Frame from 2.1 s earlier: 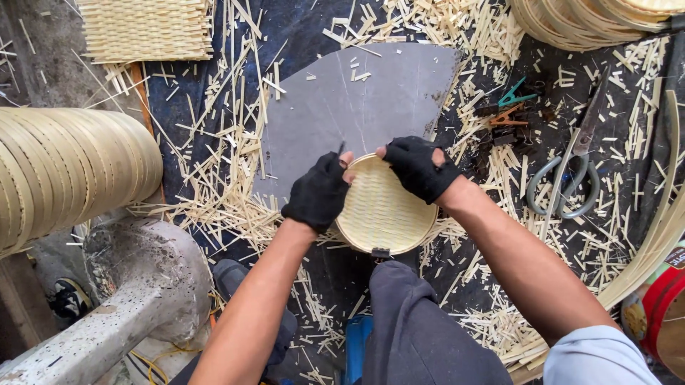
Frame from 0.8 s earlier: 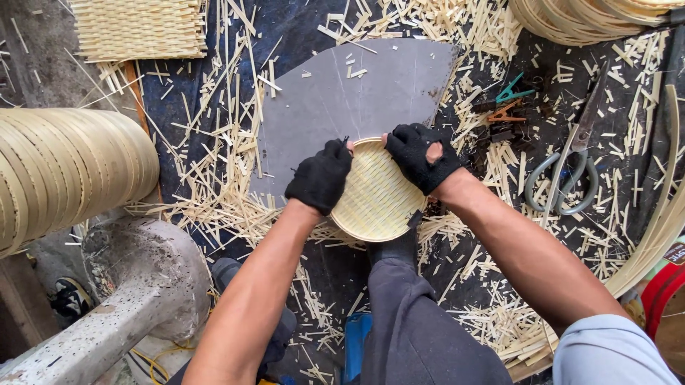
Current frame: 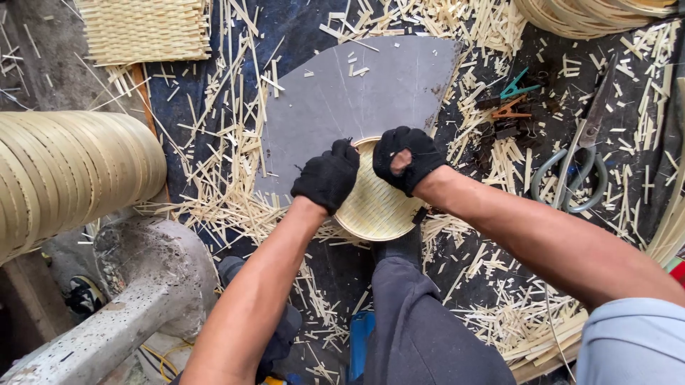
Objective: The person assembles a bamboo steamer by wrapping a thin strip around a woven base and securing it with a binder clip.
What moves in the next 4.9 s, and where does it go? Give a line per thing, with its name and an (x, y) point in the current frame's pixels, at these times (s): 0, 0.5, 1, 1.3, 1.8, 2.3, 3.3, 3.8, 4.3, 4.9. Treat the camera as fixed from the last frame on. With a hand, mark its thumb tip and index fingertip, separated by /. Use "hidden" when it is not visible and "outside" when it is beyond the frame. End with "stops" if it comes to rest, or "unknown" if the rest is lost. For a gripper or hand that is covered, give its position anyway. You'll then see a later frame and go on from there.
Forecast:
round woven bamboo tray: (379, 189) (379, 186) (385, 194) (374, 191) (377, 190) (392, 207) hidden outside outside outside
long thin bamboo strip: hidden hidden hidden hidden hidden hidden (585, 253) (585, 253) (585, 253) (607, 276)
left hand: (347, 164)/(344, 151) (343, 166)/(336, 156) (354, 162)/(359, 133) (346, 160)/(355, 139) (348, 158)/(351, 140) (362, 172)/(370, 166) (342, 171)/(356, 160) (337, 186)/(344, 177) (342, 190)/(348, 181) (354, 190)/(357, 178)
right hand: (393, 154)/(396, 149) (396, 150)/(395, 142) (402, 157)/(382, 142) (398, 165)/(394, 149) (396, 155)/(390, 141) (402, 162)/(401, 163) outside unknown

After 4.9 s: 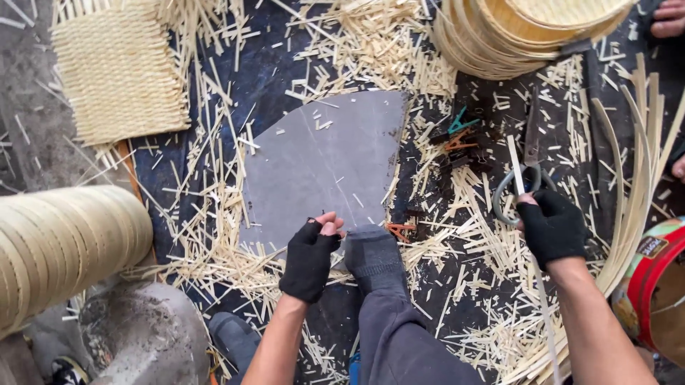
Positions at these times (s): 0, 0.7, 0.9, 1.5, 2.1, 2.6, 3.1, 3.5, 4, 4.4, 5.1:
round woven bamboo tray: hidden outside outside outside (273, 183) (338, 189) (341, 190) (337, 194) (337, 198) stops
long thin bamboo strip: (538, 276) (440, 245) (425, 246) (427, 245) (428, 224) (421, 189) (436, 156) (445, 169) (438, 141) (434, 170) (391, 194)
left hand: (331, 228)/(334, 216) outside outside outside (211, 156)/(224, 147) (301, 162)/(309, 158) (305, 161)/(311, 155) (301, 169)/(310, 154) (307, 170)/(308, 164) (314, 168)/(310, 156) (316, 162)/(313, 160)
right hand: (520, 199)/(521, 203) (473, 181)/(470, 178) (462, 182)/(464, 182) (456, 188)/(458, 180) (454, 166)/(453, 159) (377, 150)/(379, 147) (346, 144)/(346, 139) (381, 143)/(379, 141) (361, 159)/(353, 155) (354, 162)/(348, 154) (481, 158)/(481, 149)

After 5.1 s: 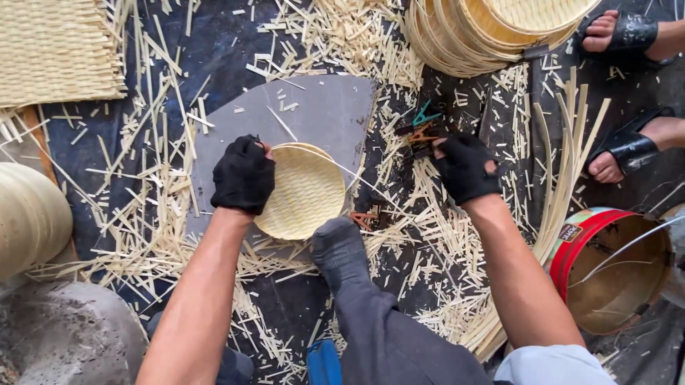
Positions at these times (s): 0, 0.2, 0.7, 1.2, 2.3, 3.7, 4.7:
round woven bamboo tray: (296, 192) (297, 192) (296, 189) (296, 189) (304, 179) (292, 186) (291, 191)
long thin bamboo strip: (369, 185) (371, 184) (367, 180) (362, 176) (390, 123) (328, 156) (284, 145)
black binder clip: hidden hidden hidden (364, 131) (262, 150) hidden hidden
left hand: (270, 154)/(267, 151) (268, 153)/(265, 150) (269, 154)/(267, 151) (263, 154)/(261, 152) (261, 160)/(249, 148) (265, 147)/(251, 135) (268, 150)/(261, 140)
right hand: (434, 149)/(434, 141) (423, 155)/(414, 143) (419, 157)/(419, 143) (371, 138)/(376, 132) (313, 133)/(308, 123) (287, 141)/(290, 138) (296, 149)/(300, 147)

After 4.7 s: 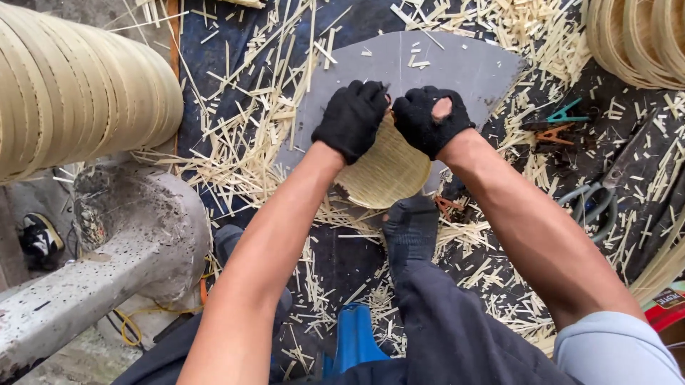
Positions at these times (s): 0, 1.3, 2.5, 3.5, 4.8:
round woven bamboo tray: (382, 158) (380, 156) (391, 149) (390, 147) (394, 151)
long thin bamboo strip: (394, 110) (396, 111) (382, 99) (403, 97) (396, 97)
black binder clip: hidden hidden (433, 174) (434, 170) (413, 108)
left hand: (377, 109)/(374, 96) (381, 112)/(379, 104) (369, 104)/(357, 94) (369, 110)/(382, 94) (374, 106)/(372, 99)
right hand: (403, 118)/(407, 116) (415, 128)/(421, 127) (403, 101)/(405, 101) (431, 125)/(436, 121) (419, 107)/(420, 103)

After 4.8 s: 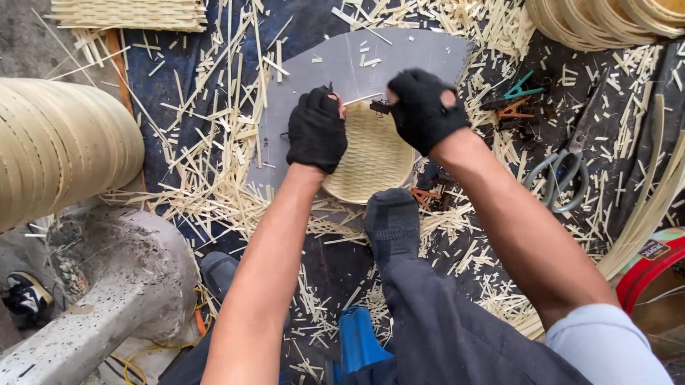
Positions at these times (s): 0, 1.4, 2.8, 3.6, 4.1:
long thin bamboo strip: (362, 98) (366, 104) (365, 103) (353, 101) (346, 124)
left hand: (342, 109)/(338, 103) (343, 113)/(351, 101) (354, 106)/(346, 102) (349, 109)/(343, 102) (333, 136)/(336, 123)
right hand: (385, 106)/(386, 102) (388, 123)/(383, 110) (376, 116)/(388, 111) (363, 109)/(366, 78) (366, 111)/(359, 106)

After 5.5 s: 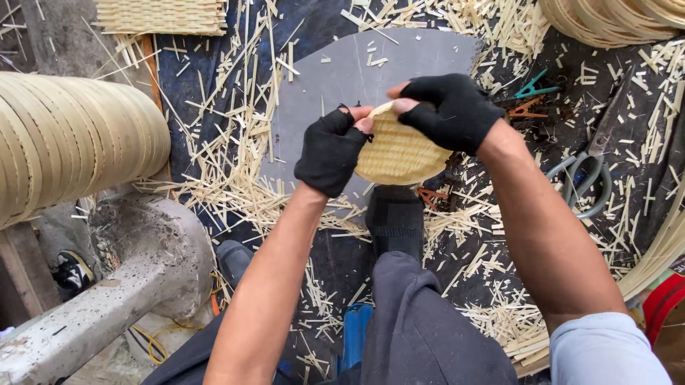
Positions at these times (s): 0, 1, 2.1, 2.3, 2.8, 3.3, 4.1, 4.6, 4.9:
round woven bamboo tray: (399, 144) (389, 130) (388, 146) (389, 136) (391, 147) (397, 147) (399, 157) (402, 159) (402, 162)
long thin bamboo strip: (382, 108) (383, 83) (374, 109) (382, 100) (379, 113) (376, 117) (394, 133) stops
black binder clip: hidden (383, 180) hidden hidden hidden hidden (388, 145) stops
left hand: (370, 122)/(374, 112) (350, 107)/(352, 94) (363, 118)/(364, 107) (356, 116)/(356, 102) (367, 125)/(365, 111) (370, 130)/(368, 113) (366, 149)/(377, 126) (375, 147)/(390, 129) (373, 147)/(383, 132)
right hand: (401, 101)/(399, 95) (409, 91)/(402, 88) (388, 109)/(385, 103) (407, 104)/(404, 98) (394, 111)/(388, 102) (386, 117)/(387, 104) (417, 130)/(409, 115) (412, 141)/(405, 130) (412, 141)/(408, 130)

